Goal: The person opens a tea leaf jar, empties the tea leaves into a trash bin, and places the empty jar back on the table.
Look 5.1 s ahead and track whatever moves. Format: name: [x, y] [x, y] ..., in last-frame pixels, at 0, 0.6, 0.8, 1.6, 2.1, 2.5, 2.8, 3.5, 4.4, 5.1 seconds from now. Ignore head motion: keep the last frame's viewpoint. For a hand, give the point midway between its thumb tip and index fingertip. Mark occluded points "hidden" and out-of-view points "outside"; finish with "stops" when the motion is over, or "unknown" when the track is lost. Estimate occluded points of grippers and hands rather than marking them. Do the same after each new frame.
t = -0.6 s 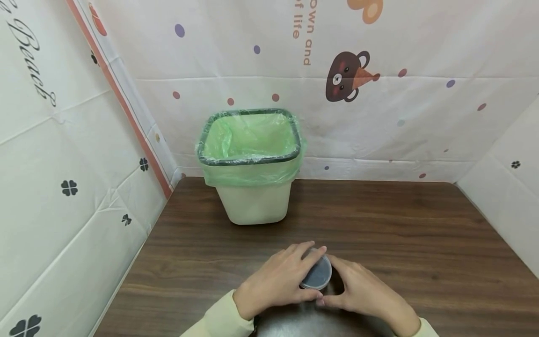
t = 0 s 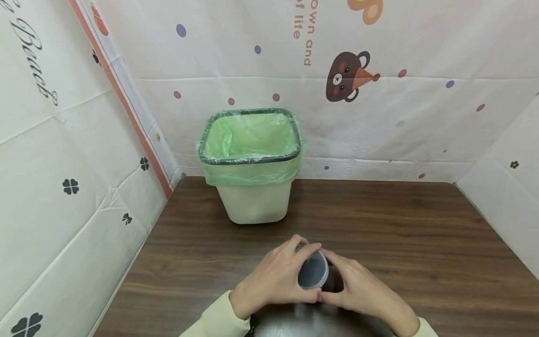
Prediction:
clear plastic tea jar: [321, 278] [328, 273] [331, 272] [331, 270] [331, 272] [331, 278] [332, 284] [333, 298] [331, 294] [328, 291]
clear plastic jar lid: [312, 269] [311, 264] [311, 262] [309, 259] [310, 262] [311, 266] [313, 273] [314, 284] [313, 279] [311, 276]
left hand: [325, 271] [323, 269] [324, 265] [324, 260] [327, 259] [331, 262] [334, 270] [341, 297] [336, 282] [333, 280]
right hand: [316, 274] [320, 272] [321, 272] [320, 271] [322, 271] [323, 274] [326, 278] [331, 289] [324, 291] [317, 290]

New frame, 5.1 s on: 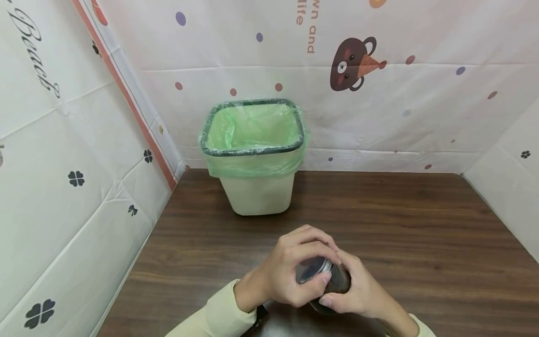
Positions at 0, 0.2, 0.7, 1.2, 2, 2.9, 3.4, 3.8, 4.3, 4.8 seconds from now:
clear plastic tea jar: [330, 283] [330, 282] [329, 278] [327, 267] [326, 262] [330, 265] [329, 265] [331, 268] [331, 272] [330, 279]
clear plastic jar lid: [313, 268] [313, 267] [315, 265] [312, 254] [312, 249] [314, 252] [314, 255] [316, 259] [316, 263] [316, 267]
left hand: [336, 271] [335, 270] [335, 267] [332, 251] [332, 246] [337, 249] [338, 252] [341, 258] [339, 261] [338, 272]
right hand: [320, 281] [319, 282] [316, 279] [316, 268] [317, 262] [320, 264] [319, 266] [322, 268] [321, 272] [323, 278]

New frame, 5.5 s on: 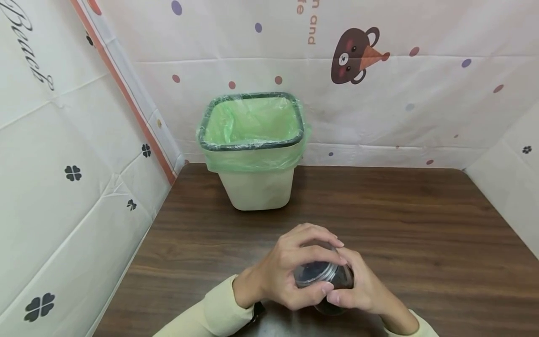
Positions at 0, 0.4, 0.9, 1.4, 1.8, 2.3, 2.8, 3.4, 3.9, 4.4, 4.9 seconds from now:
clear plastic tea jar: [331, 283] [332, 282] [331, 278] [330, 271] [329, 266] [328, 265] [328, 263] [328, 263] [329, 265] [331, 276] [331, 282]
clear plastic jar lid: [315, 270] [316, 269] [316, 265] [315, 259] [314, 256] [312, 254] [312, 253] [312, 254] [316, 258] [318, 266] [316, 267]
left hand: [340, 276] [338, 274] [339, 269] [337, 262] [335, 256] [335, 253] [334, 253] [336, 256] [336, 258] [339, 277] [338, 273]
right hand: [325, 280] [323, 281] [320, 277] [315, 269] [315, 267] [317, 263] [318, 261] [318, 262] [320, 265] [324, 275] [325, 279]

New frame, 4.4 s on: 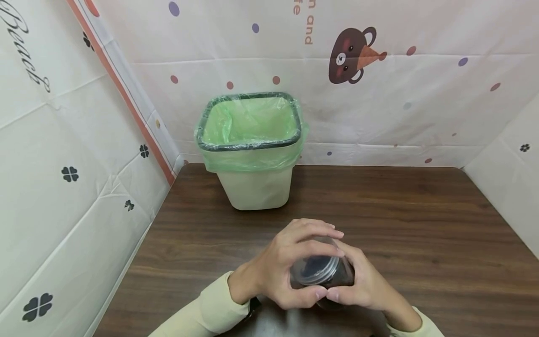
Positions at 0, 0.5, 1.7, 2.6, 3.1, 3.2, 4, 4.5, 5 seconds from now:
clear plastic tea jar: [329, 275] [329, 281] [328, 260] [328, 258] [330, 259] [330, 262] [332, 282] [330, 279] [328, 268]
clear plastic jar lid: [316, 265] [314, 266] [312, 250] [312, 248] [315, 251] [315, 254] [317, 266] [314, 263] [311, 257]
left hand: [337, 276] [335, 272] [332, 247] [334, 247] [337, 251] [337, 254] [340, 276] [334, 266] [331, 259]
right hand: [322, 274] [323, 278] [315, 260] [319, 260] [317, 264] [318, 266] [329, 277] [322, 277] [312, 270]

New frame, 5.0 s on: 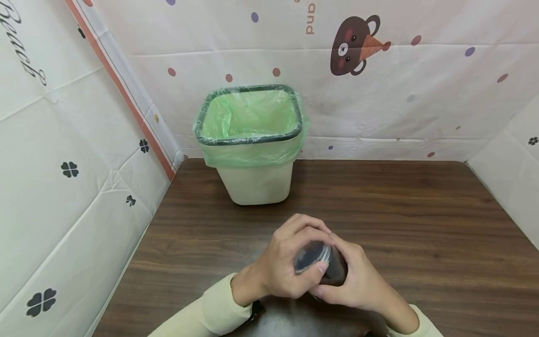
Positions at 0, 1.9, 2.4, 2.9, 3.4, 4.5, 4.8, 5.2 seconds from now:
clear plastic tea jar: [328, 264] [330, 270] [331, 275] [333, 280] [329, 269] [326, 264] stops
clear plastic jar lid: [312, 254] [314, 260] [316, 269] [316, 267] [311, 259] [303, 251] [300, 250] [294, 248]
left hand: [331, 255] [331, 268] [336, 283] [336, 275] [333, 261] [324, 246] [321, 244] [317, 244]

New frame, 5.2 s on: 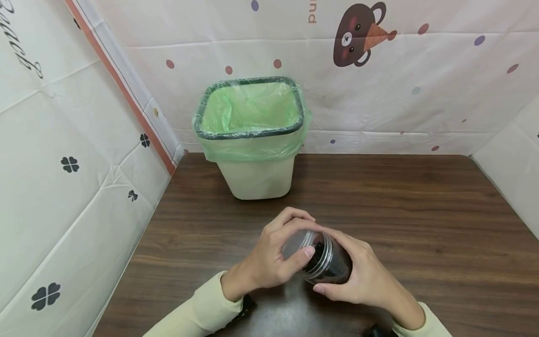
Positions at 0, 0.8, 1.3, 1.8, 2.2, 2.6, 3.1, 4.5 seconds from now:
clear plastic jar lid: [296, 245] [286, 243] [283, 244] [281, 244] [279, 245] [281, 247] [284, 254] [280, 268]
left hand: [318, 241] [308, 240] [306, 242] [304, 243] [301, 247] [299, 249] [296, 255] [289, 272]
right hand: [318, 259] [318, 257] [320, 255] [321, 254] [322, 253] stops

